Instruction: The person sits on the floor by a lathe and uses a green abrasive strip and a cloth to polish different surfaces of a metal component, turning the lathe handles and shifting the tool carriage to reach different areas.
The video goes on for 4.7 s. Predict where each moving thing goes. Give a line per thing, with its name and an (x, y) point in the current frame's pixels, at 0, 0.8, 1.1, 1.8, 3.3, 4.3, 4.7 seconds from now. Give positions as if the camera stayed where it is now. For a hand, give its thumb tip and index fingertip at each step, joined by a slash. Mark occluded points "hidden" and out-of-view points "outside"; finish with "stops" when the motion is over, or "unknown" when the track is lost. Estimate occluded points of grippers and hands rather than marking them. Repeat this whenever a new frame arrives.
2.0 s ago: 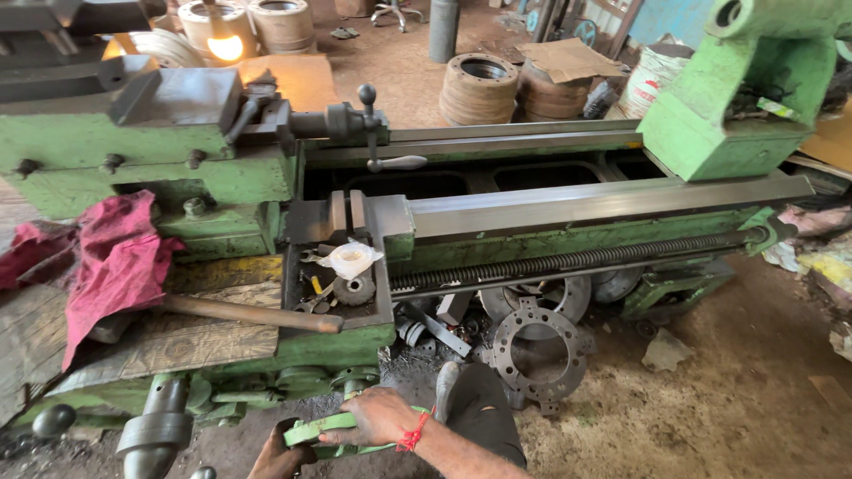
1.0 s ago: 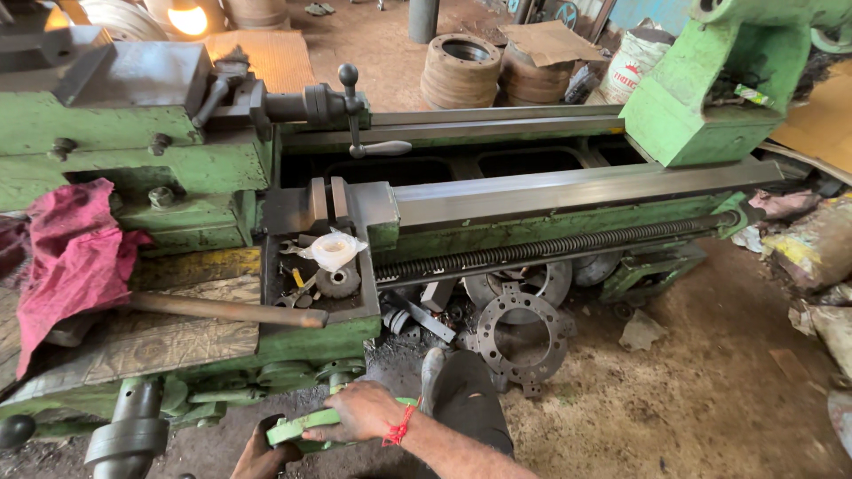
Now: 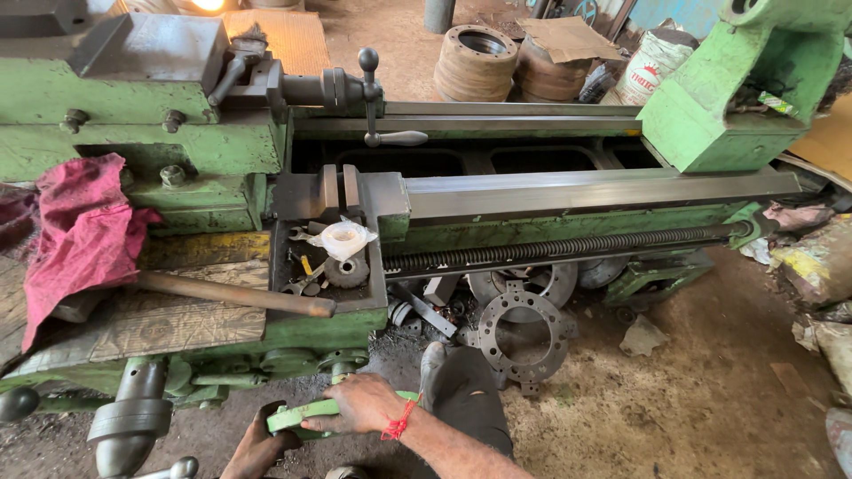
left hand: (295, 435)/(284, 404) (292, 444)/(282, 413) (290, 447)/(283, 415) (288, 442)/(279, 412) (281, 420)/(247, 399) (263, 433)/(251, 427) (276, 432)/(260, 434)
right hand: (308, 432)/(335, 410) (293, 437)/(320, 414) (293, 438)/(319, 416) (290, 433)/(317, 414) (313, 418)/(330, 404) (295, 432)/(317, 409) (300, 427)/(319, 398)

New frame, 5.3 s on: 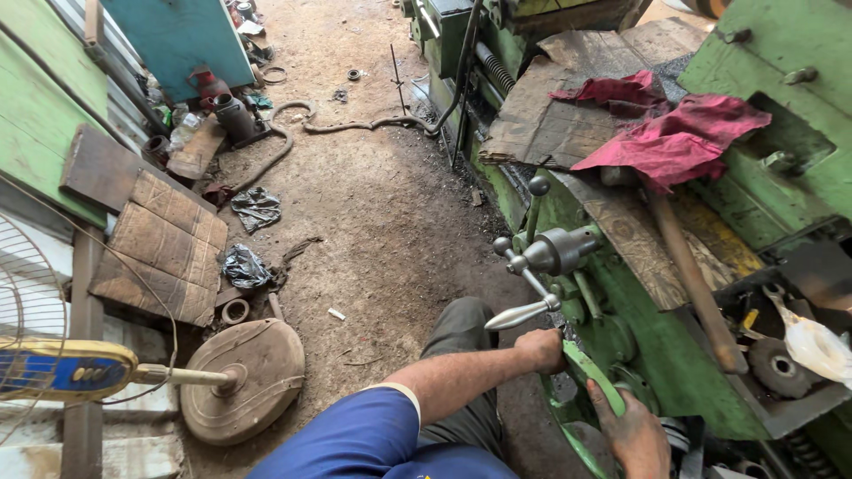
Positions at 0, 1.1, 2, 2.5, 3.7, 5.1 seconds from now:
green lathe handwheel: (588, 397) (592, 400) (588, 396) (587, 391) (586, 394) (582, 377)
right hand: (592, 385)/(611, 392) (595, 384)/(614, 392) (590, 378)/(610, 387) (589, 372)/(607, 381) (587, 377)/(610, 388) (579, 367)/(593, 371)

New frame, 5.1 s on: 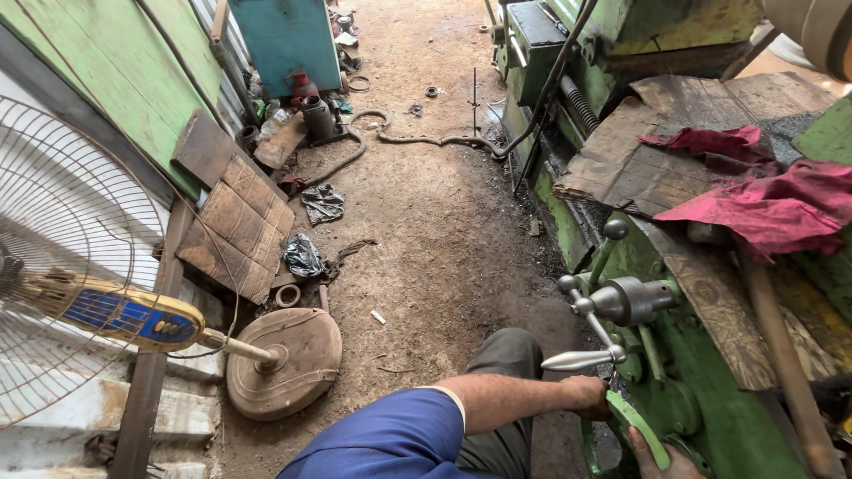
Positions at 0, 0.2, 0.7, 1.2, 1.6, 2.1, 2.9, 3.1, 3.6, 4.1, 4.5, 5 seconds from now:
left hand: (613, 419)/(598, 407) (610, 419)/(596, 411) (613, 426)/(599, 420) (595, 414)/(594, 398) (598, 406)/(597, 392) (610, 407)/(610, 393) (620, 409)/(635, 381) (613, 406)/(614, 372) (617, 412)/(599, 392) (617, 403)/(606, 388) (631, 415)/(603, 399) (630, 416)/(601, 398)
right hand: (629, 427)/(644, 435) (628, 423)/(644, 429) (633, 414)/(649, 418) (632, 433)/(653, 443) (630, 424)/(651, 440) (634, 423)/(655, 440) (628, 407)/(646, 420) (625, 410)/(643, 421) (626, 414)/(646, 430) (648, 442)/(662, 453) (656, 468)/(668, 477) (655, 463)/(669, 471)

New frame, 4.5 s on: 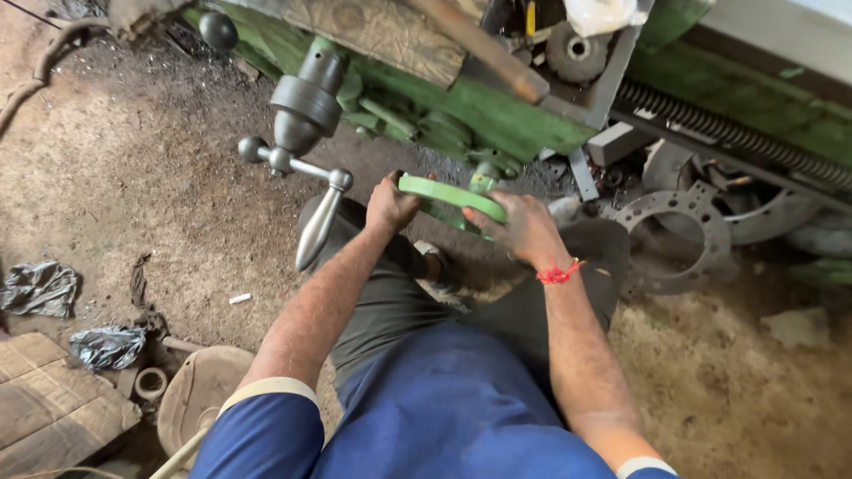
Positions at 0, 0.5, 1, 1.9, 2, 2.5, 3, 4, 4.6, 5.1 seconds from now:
right hand: (468, 215)/(482, 205) (464, 214)/(478, 202) (462, 216)/(478, 204) (459, 214)/(477, 203) (458, 214)/(477, 203) (457, 213)/(477, 203) (456, 213)/(478, 205) stops

